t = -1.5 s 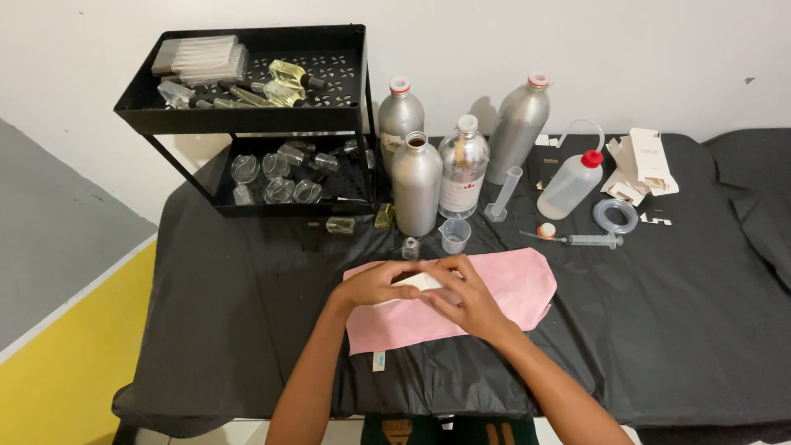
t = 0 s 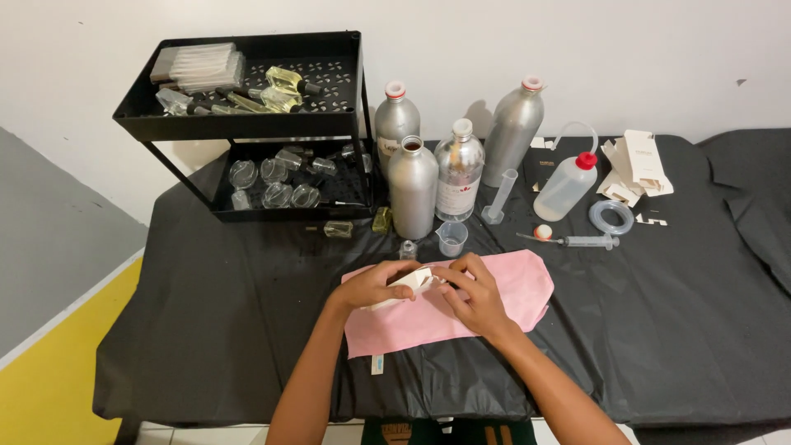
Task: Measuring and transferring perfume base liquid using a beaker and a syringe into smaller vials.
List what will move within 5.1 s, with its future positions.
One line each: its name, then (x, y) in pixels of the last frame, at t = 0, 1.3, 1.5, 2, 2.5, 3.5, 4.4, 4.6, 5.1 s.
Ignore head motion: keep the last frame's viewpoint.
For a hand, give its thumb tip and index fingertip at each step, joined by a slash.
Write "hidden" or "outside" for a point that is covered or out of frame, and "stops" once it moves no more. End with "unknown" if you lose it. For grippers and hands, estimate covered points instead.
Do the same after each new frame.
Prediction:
white cardboard box: (410, 284) (411, 313) (409, 309) (411, 301) (413, 287) (698, 159) (650, 165) stops
left hand: (417, 292)/(430, 279) (434, 307)/(432, 313) (437, 304)/(433, 313) (433, 301)/(424, 308) (424, 281)/(416, 292) (396, 249)/(390, 275) (421, 265)/(396, 277) (419, 264)/(394, 277) (404, 259)/(388, 270)
right hand: (441, 284)/(432, 271) (434, 295)/(428, 275) (432, 295)/(427, 272) (432, 292)/(435, 255) (441, 277)/(446, 251) (738, 155)/(730, 162) (655, 153)/(667, 151) (660, 151)/(680, 146) (588, 205)/(587, 205)

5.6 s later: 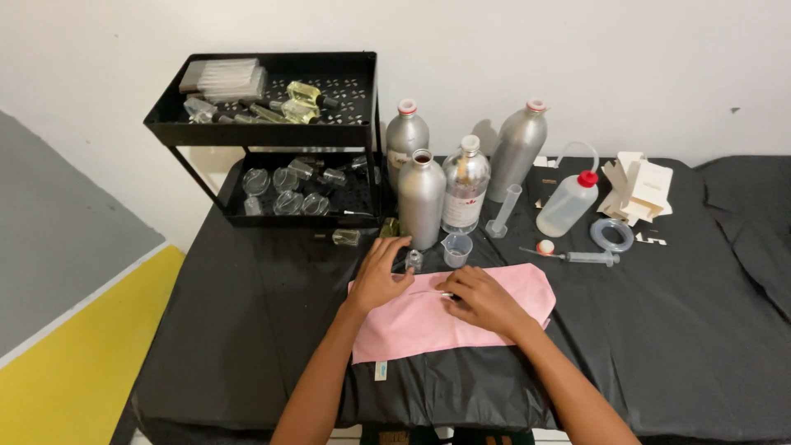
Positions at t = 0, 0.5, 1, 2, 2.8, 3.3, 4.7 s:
black spray pump with dip tube: (451, 295) (468, 278) (498, 256) stops
pale perfume bottle with black cap: (345, 236) (345, 236) (345, 236) (345, 236) (348, 235) (351, 234) (350, 219)
left hand: (408, 271)/(411, 241) (414, 264)/(408, 249) (406, 263)/(400, 245) (415, 271)/(412, 251) (365, 236)/(368, 226) (349, 244)/(338, 220) (389, 240)/(391, 228)
right hand: (441, 303)/(441, 292) (461, 281)/(456, 275) (495, 256)/(485, 248) (498, 263)/(489, 252) (489, 254)/(486, 242) stops

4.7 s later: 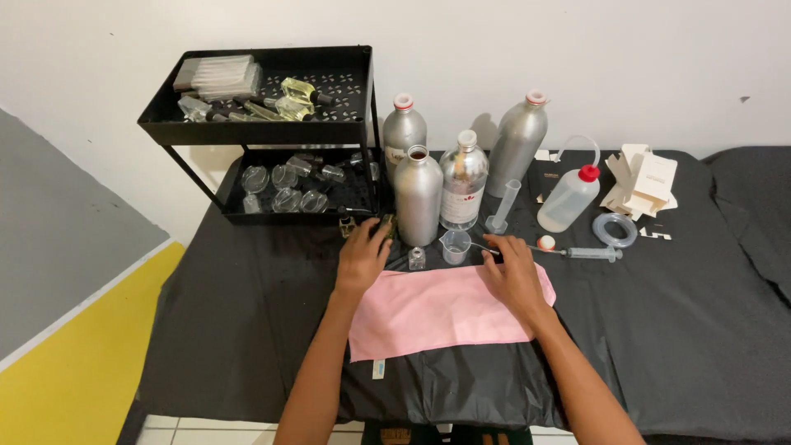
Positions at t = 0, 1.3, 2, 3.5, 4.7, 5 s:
yellow perfume bottle with black cap: (387, 227) (357, 242) (347, 233) (337, 230) stops
left hand: (387, 239)/(388, 226) (365, 254)/(342, 239) (357, 237)/(334, 233) (417, 271)/(415, 252) (416, 270)/(411, 255) (411, 267)/(408, 260)
right hand: (486, 254)/(485, 239) (486, 253)/(485, 238) (488, 254)/(486, 239) (503, 249)/(501, 230) (579, 266)/(576, 254) (596, 248)/(582, 239)

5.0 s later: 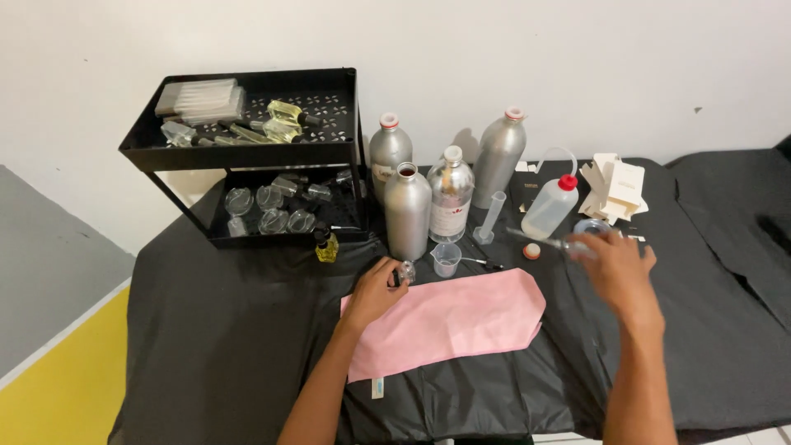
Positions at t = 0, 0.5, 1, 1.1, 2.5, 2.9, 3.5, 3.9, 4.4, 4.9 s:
plastic syringe with tube tip: (576, 247) (460, 140) (453, 128) (454, 132) (430, 165) (429, 165) (431, 161) (432, 163) (436, 158) (439, 156)
right hand: (581, 253)/(567, 245) (462, 147)/(458, 135) (462, 128)/(462, 111) (460, 132)/(459, 115) (478, 163)/(439, 146) (480, 158)/(439, 148) (480, 150)/(447, 143) (478, 157)/(455, 151) (474, 150)/(450, 125) (475, 146)/(464, 120)

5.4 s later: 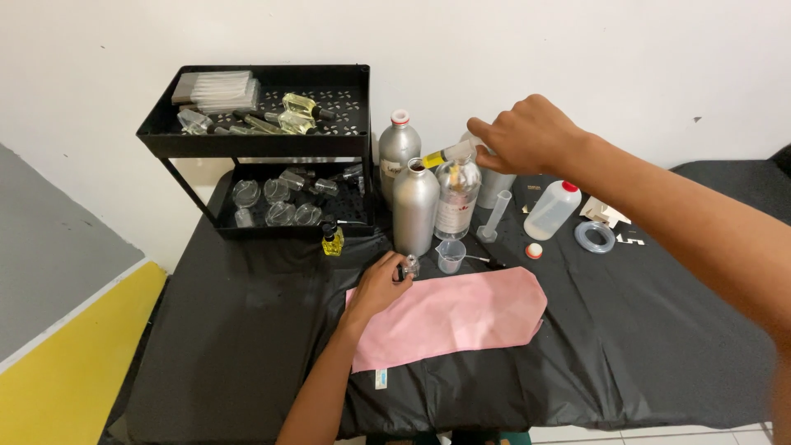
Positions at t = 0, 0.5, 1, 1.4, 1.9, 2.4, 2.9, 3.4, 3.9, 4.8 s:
plastic syringe with tube tip: (455, 151) (456, 150) (461, 150) (475, 134) (515, 110) (596, 139) (649, 178) (619, 191) (584, 190) (505, 195)
clear graduated cylinder: (496, 215) (496, 215) (496, 215) (496, 215) (496, 215) (496, 215) (503, 208) (465, 244) (446, 246) (443, 238)
left hand: (411, 280)/(406, 267) (411, 279)/(407, 265) (407, 275)/(405, 255) (407, 271)/(402, 248) (411, 270)/(401, 248) (471, 247)/(463, 228) (513, 205)/(503, 182) (483, 228)/(480, 212) (467, 231)/(467, 218) (472, 218)/(477, 216)
right hand: (486, 144)/(477, 117) (482, 143)/(486, 120) (485, 144)/(496, 132) (492, 131)/(506, 129) (542, 101)/(548, 114) (631, 143)/(628, 154) (688, 188)/(681, 196) (669, 184)/(663, 186) (622, 184)/(618, 181) (525, 185)/(525, 178)

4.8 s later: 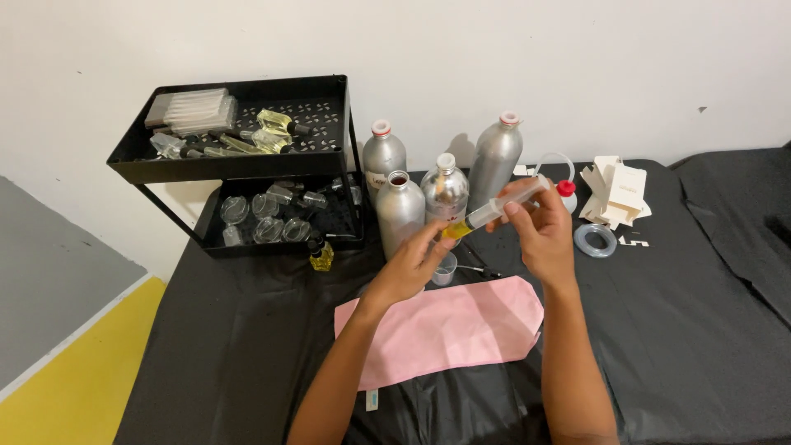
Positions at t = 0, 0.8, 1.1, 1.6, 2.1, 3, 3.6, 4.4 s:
plastic syringe with tube tip: (488, 211) (467, 199) (467, 199) (496, 220) (521, 232) (500, 229) (505, 232) (510, 232)
clear graduated cylinder: (426, 257) (415, 258) (412, 259) (432, 262) (449, 264) (446, 265) (450, 267) (454, 266)
left hand: (454, 237)/(460, 234) (432, 231)/(442, 226) (432, 231)/(440, 224) (457, 246)/(460, 237) (459, 274)/(473, 240) (466, 262)/(465, 250) (469, 265)/(468, 254) (475, 270)/(468, 254)
right hand: (509, 200)/(508, 192) outside (504, 418)/(517, 355) (566, 190)/(502, 179) (609, 206)/(537, 198) (566, 206)/(532, 209) (579, 199)/(542, 191) (590, 203)/(550, 190)

